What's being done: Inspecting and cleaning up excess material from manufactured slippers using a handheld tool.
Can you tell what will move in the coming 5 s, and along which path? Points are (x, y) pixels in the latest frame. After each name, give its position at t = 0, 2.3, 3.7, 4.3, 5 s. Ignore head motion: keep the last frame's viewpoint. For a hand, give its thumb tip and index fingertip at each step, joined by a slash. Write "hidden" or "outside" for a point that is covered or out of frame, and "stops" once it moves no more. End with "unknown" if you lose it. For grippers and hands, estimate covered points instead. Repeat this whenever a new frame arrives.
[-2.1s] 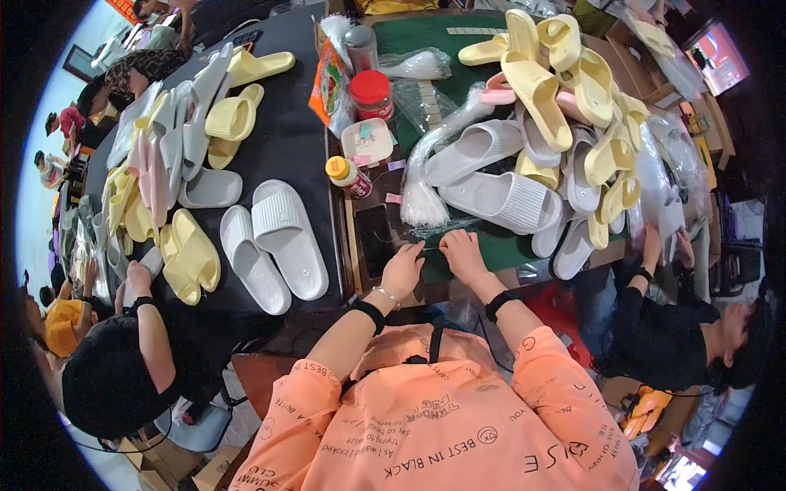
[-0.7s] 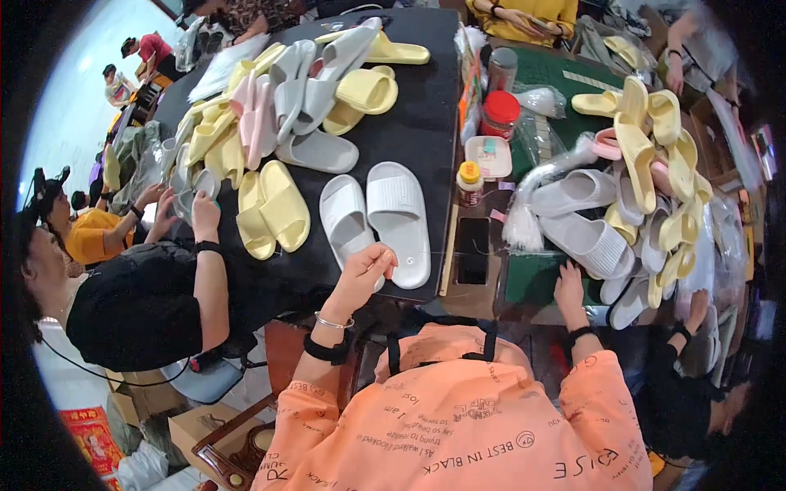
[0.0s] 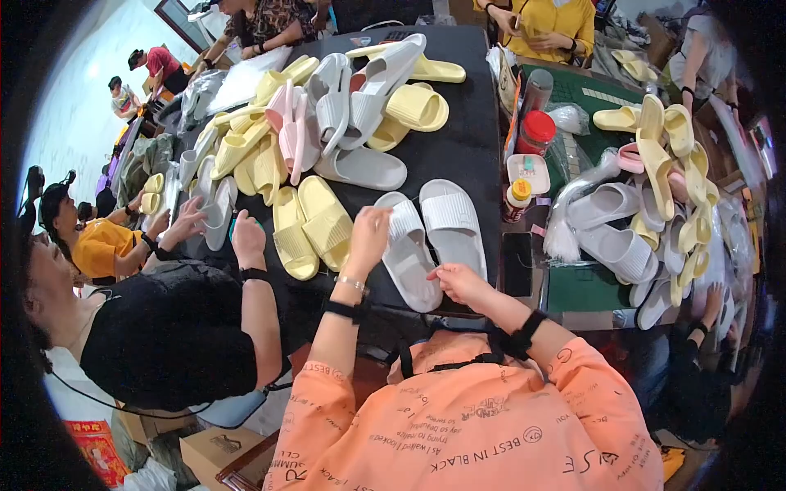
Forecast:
thin clear plastic tie: (411, 245) (432, 218) (417, 197) stops
left hand: (389, 218)/(392, 216) (434, 197)/(435, 201) (408, 192)/(414, 191) (415, 194)/(423, 192) (416, 196)/(423, 194)
right hand: (435, 271)/(427, 281) (432, 251)/(440, 240) (426, 198)/(424, 198) stops

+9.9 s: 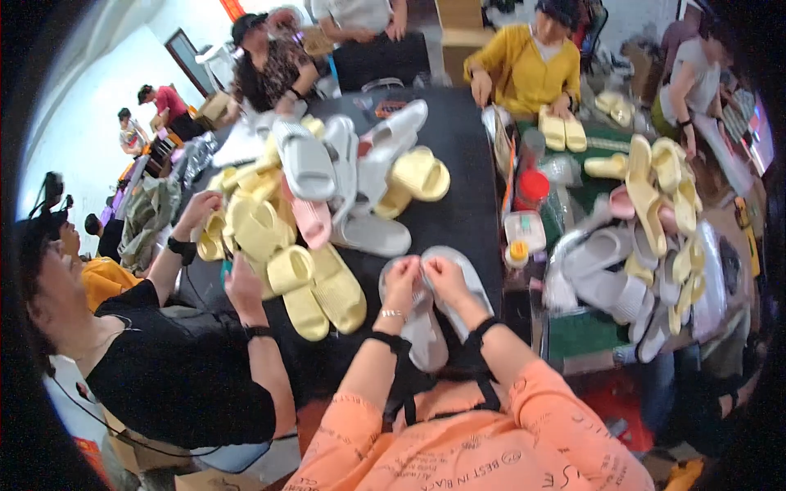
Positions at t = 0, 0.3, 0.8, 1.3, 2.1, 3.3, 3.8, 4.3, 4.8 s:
gray ribbed slipper: (419, 322) (419, 322) (419, 322) (419, 322) (424, 328) (688, 295) (686, 302) stops
gray ribbed slipper: (461, 292) (461, 292) (461, 292) (461, 292) (461, 304) (677, 269) stops
gray ribbed slipper: (305, 155) (305, 155) (305, 155) (305, 155) (305, 155) (305, 155) (305, 155) (315, 155) (312, 141)
thin clear plastic tie: (420, 261) (421, 270) (423, 265) (425, 267) (422, 277) hidden hidden hidden hidden
left hand: (415, 261)/(418, 262) (415, 266)/(419, 266) (420, 264)/(424, 265) (421, 266)/(426, 266) (408, 266)/(413, 266) (456, 326)/(461, 319) (361, 296)/(361, 292) (327, 191)/(315, 195) (337, 237)/(334, 225)
right hand: (424, 265)/(425, 268) (425, 270)/(423, 272) (425, 266)/(425, 270) (427, 266)/(426, 272) (428, 330)/(431, 306) (677, 266)/(678, 264) (675, 270)/(684, 267) (645, 288)/(652, 274) (541, 273)/(545, 250)

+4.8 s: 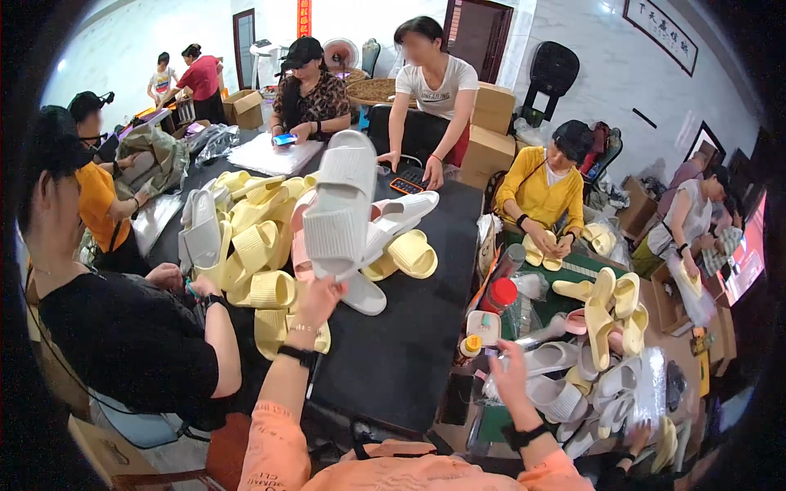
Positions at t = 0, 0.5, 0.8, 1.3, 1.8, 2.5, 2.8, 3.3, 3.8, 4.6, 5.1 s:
gray ribbed slipper: (343, 190) (398, 353) (401, 369) (352, 365) (368, 366) stops
gray ribbed slipper: (336, 230) (451, 325) (454, 361) (412, 357) stops
thin clear plastic tie: hidden hidden hidden hidden hidden hidden hidden hidden (490, 406) (510, 398) (465, 385)
left hand: (327, 278)/(328, 267) (356, 378)/(367, 373) (369, 384)/(381, 383) (338, 316)/(341, 310) (410, 365)/(417, 358) (478, 416)/(484, 406) (483, 428)/(489, 417) (480, 423)/(486, 411) (482, 414)/(482, 412) (506, 401)/(505, 398) (461, 386)/(462, 392)
right hand: (490, 360)/(499, 343) (405, 391)/(399, 364) (403, 407)/(401, 386) (424, 374)/(410, 376) (477, 412)/(479, 412) (497, 415)/(500, 410) (494, 423)/(495, 421) (497, 415)/(500, 408) (499, 411)/(501, 411) (508, 410)/(509, 409) (514, 413)/(514, 407)

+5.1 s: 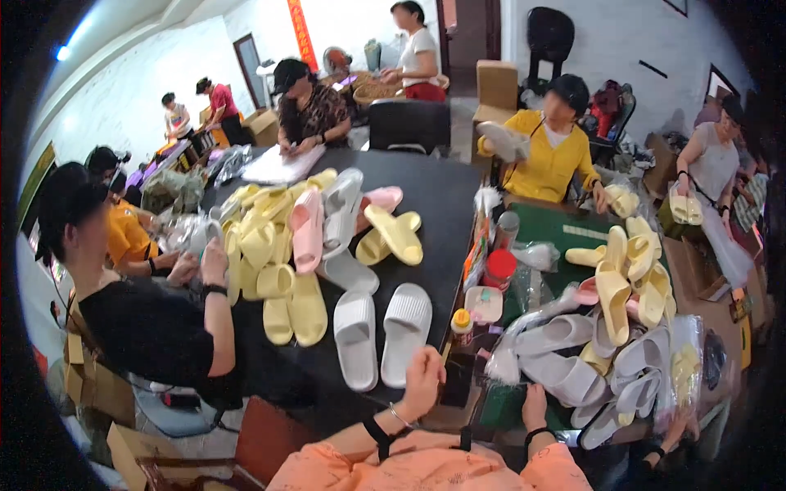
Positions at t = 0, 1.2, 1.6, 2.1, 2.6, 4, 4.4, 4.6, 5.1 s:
thin clear plastic tie: (442, 356) hidden hidden (367, 283) (397, 318) (398, 304) (385, 297) (375, 294) (383, 295)
left hand: (437, 357)/(439, 363) (372, 304)/(372, 304) (376, 303)/(379, 301) (360, 284)/(368, 274) (401, 298)/(406, 293) (399, 287)/(399, 290) (381, 296)/(389, 297) (365, 283)/(379, 284) (370, 295)/(375, 290)
right hand: (530, 393)/(530, 386) (377, 333)/(372, 338) (369, 329)/(365, 332) (418, 365)/(418, 364) (395, 364)/(395, 364) (395, 332)/(398, 327) (387, 305)/(387, 304) (378, 303)/(380, 300) (377, 302)/(378, 302)

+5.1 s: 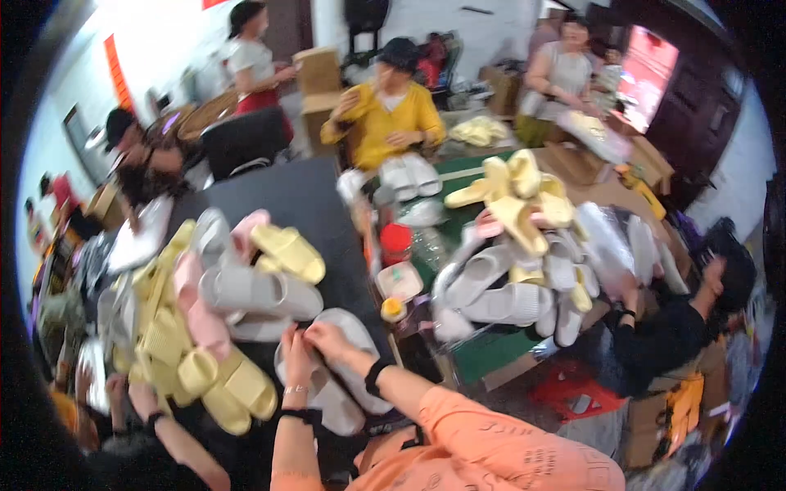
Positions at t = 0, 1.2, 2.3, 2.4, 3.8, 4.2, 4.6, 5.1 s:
gray ribbed slipper: (324, 393) (324, 393) (324, 393) (324, 393) (324, 393) (308, 375) (381, 356) (584, 260)
gray ribbed slipper: (356, 356) (356, 356) (356, 356) (356, 356) (356, 356) (351, 356) (420, 322) (608, 262)
left hand: (292, 337)/(293, 329) (297, 334)/(302, 330) (296, 335)/(300, 335) (296, 335)/(300, 335) (289, 336)/(291, 339) (288, 338)/(290, 339) (285, 338)/(288, 331) (350, 363)/(350, 358)
right hand: (302, 340)/(302, 339) (310, 335)/(313, 336) (304, 334)/(307, 335) (303, 335)/(307, 336) (324, 374)/(326, 368) (314, 382)/(312, 372) (384, 367)/(381, 357) (586, 266)/(598, 262)

